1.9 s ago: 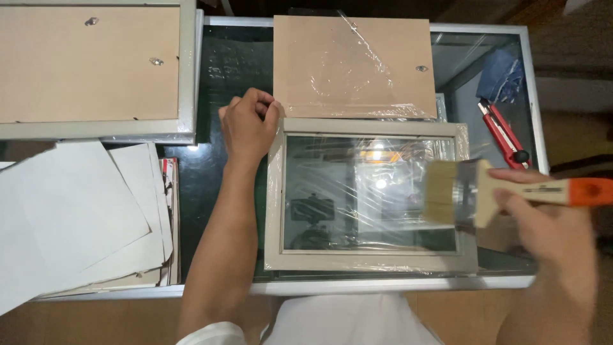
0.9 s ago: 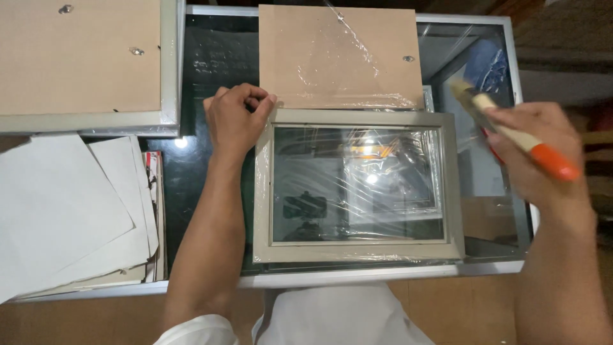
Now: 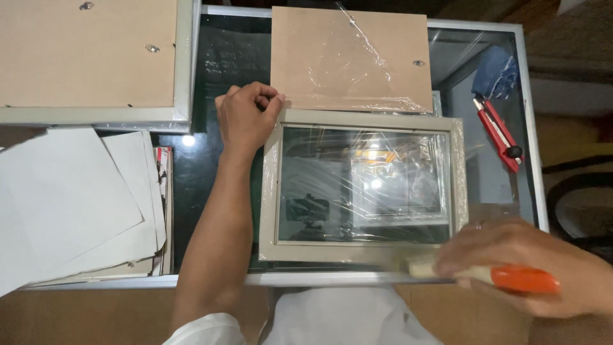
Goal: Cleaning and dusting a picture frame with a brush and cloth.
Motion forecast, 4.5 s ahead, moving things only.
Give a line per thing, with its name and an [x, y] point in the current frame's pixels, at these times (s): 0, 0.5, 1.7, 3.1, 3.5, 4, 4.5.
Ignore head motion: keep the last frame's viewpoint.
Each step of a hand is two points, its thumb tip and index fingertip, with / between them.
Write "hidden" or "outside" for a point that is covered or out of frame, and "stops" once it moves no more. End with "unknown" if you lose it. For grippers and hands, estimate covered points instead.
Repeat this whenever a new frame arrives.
wide paintbrush with orange-tipped wooden handle: [448, 269] [397, 230] [329, 292] [374, 173] [422, 156] [321, 123] [541, 138]
left hand: [278, 99]/[274, 99] [276, 98]/[273, 100] [257, 88]/[256, 85] [277, 97]/[271, 94] [272, 97]/[268, 95] [251, 82]/[256, 82] [275, 95]/[270, 93]
right hand: [460, 273]/[449, 275] [415, 235]/[388, 226] [368, 301]/[330, 291] [373, 170]/[383, 177] [418, 156]/[414, 145] [324, 122]/[321, 113] [542, 133]/[541, 130]

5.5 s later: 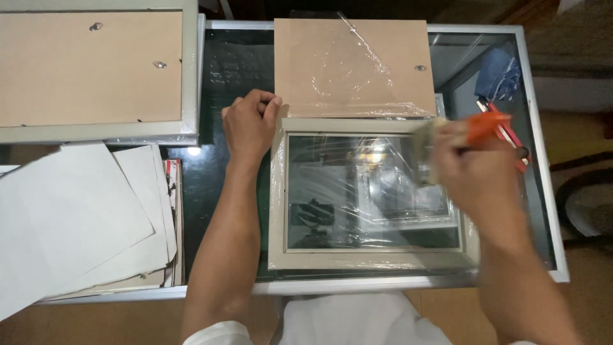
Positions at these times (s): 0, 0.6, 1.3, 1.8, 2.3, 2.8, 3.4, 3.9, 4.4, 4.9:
wide paintbrush with orange-tipped wooden handle: [450, 142] [512, 146] [421, 156] [338, 165] [343, 162] [374, 273] [403, 275] [408, 231] [427, 178] [465, 155]
left hand: [278, 102]/[273, 103] [275, 101]/[272, 102] [273, 101]/[270, 103] [272, 101]/[272, 102] [293, 116]/[281, 117] [296, 119]/[281, 120] stops
right hand: [439, 141]/[439, 139] [514, 138]/[511, 135] [420, 154]/[418, 144] [348, 185]/[332, 168] [348, 186]/[334, 169] [388, 280]/[369, 274] [413, 289]/[402, 275] [419, 251]/[403, 243] [435, 208]/[423, 189] [474, 181]/[465, 164]

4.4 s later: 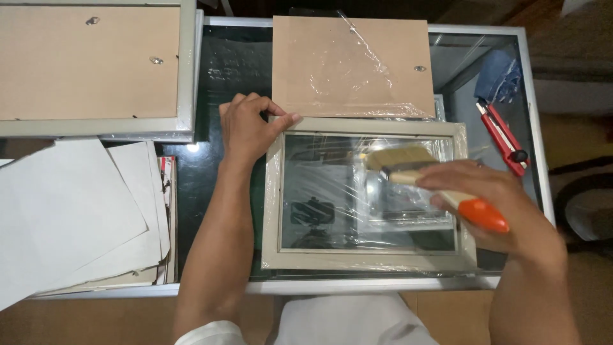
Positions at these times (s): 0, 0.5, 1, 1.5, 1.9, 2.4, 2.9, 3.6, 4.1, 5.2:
wide paintbrush with orange-tipped wooden handle: [427, 182] [467, 159] [491, 275] [427, 215] [411, 183] [521, 183] [347, 151] [518, 208] [469, 210] [427, 63]
left hand: [299, 122]/[279, 122] [298, 121]/[279, 122] [298, 122]/[279, 123] [294, 122]/[279, 121] [297, 120]/[278, 122] [293, 116]/[278, 122] [266, 100]/[267, 92] [275, 104]/[272, 101] [274, 102]/[272, 103] [424, 88]/[420, 49]
right hand: [435, 212]/[423, 193] [475, 185]/[466, 168] [494, 288]/[486, 264] [420, 218]/[418, 206] [403, 190]/[412, 173] [517, 182]/[520, 172] [344, 160]/[350, 139] [533, 208]/[526, 186] [485, 236]/[466, 220] [459, 116]/[437, 114]

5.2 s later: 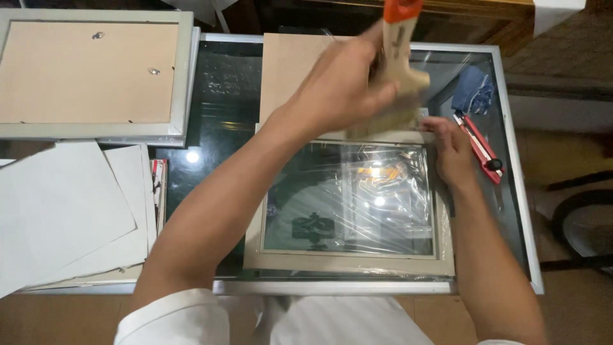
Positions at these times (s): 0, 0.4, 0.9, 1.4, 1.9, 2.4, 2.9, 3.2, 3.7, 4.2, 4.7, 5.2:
wide paintbrush with orange-tipped wooden handle: [395, 72] [350, 180] [345, 94] [327, 137] [321, 189] [309, 212] [296, 182] [269, 68] [323, 148] [346, 190] [360, 209] [372, 186]
left hand: [393, 94]/[388, 59] [355, 188]/[343, 179] [345, 107]/[341, 95] [327, 146]/[323, 137] [320, 187]/[315, 179] [305, 206]/[315, 199] [293, 184]/[296, 175] [285, 95]/[275, 96] [319, 152]/[315, 146] [347, 188]/[340, 179] [362, 206]/[356, 196] [375, 182]/[366, 175]
right hand: [438, 124]/[419, 123] [415, 140]/[410, 134] [419, 143]/[415, 130] [415, 143]/[411, 131] [414, 142]/[409, 130] [416, 144]/[408, 130] [414, 144]/[407, 130] [413, 142]/[409, 129] [415, 143]/[408, 128] [411, 142]/[406, 127] stops

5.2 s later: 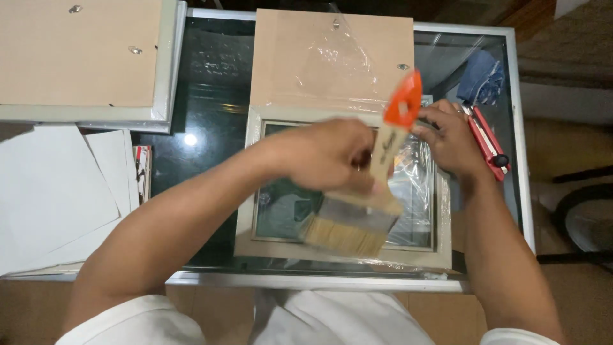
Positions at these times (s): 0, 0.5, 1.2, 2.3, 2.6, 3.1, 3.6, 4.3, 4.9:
wide paintbrush with orange-tipped wooden handle: [370, 182] [394, 120] [391, 198] [437, 87] [381, 123] [185, 107] [395, 140] [331, 153] [210, 157]
left hand: [373, 178]/[364, 170] [385, 141]/[389, 123] [395, 197]/[383, 184] [438, 92]/[444, 73] [384, 125]/[383, 110] [201, 102]/[192, 93] [400, 143]/[399, 127] [333, 150]/[324, 135] [223, 164]/[224, 147]
right hand: [413, 132]/[410, 119] [424, 131]/[414, 118] [412, 129]/[411, 119] [514, 105]/[460, 71] [495, 107]/[456, 72] [479, 106]/[451, 72] [510, 102]/[461, 65] [493, 102]/[455, 69] [493, 102]/[456, 71]

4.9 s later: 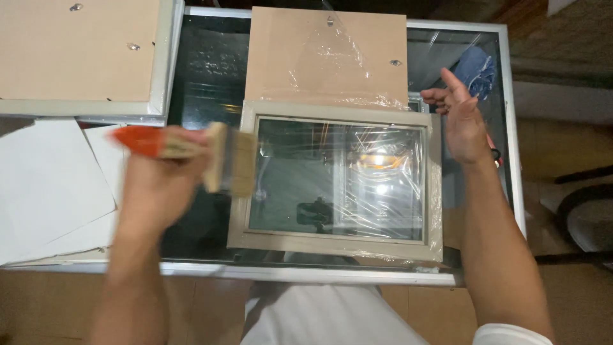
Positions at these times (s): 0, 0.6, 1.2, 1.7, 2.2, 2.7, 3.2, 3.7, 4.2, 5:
wide paintbrush with orange-tipped wooden handle: [199, 152] [388, 208] [209, 195] [327, 195] [314, 161] [289, 157] [374, 137] [187, 119] [406, 128] [268, 195]
left hand: [212, 160]/[213, 143] [381, 212]/[381, 202] [224, 201]/[219, 184] [332, 199]/[334, 181] [323, 164]/[316, 148] [292, 159]/[294, 140] [369, 139]/[374, 123] [204, 123]/[203, 108] [412, 132]/[402, 115] [253, 96]/[248, 92]
right hand: [482, 99]/[446, 69] [478, 101]/[440, 71] [454, 107]/[436, 77] [480, 100]/[447, 70] [487, 101]/[449, 69] [497, 101]/[451, 68] [490, 100]/[444, 70] [491, 99]/[445, 70] [481, 108]/[455, 68] [270, 207]/[277, 201]

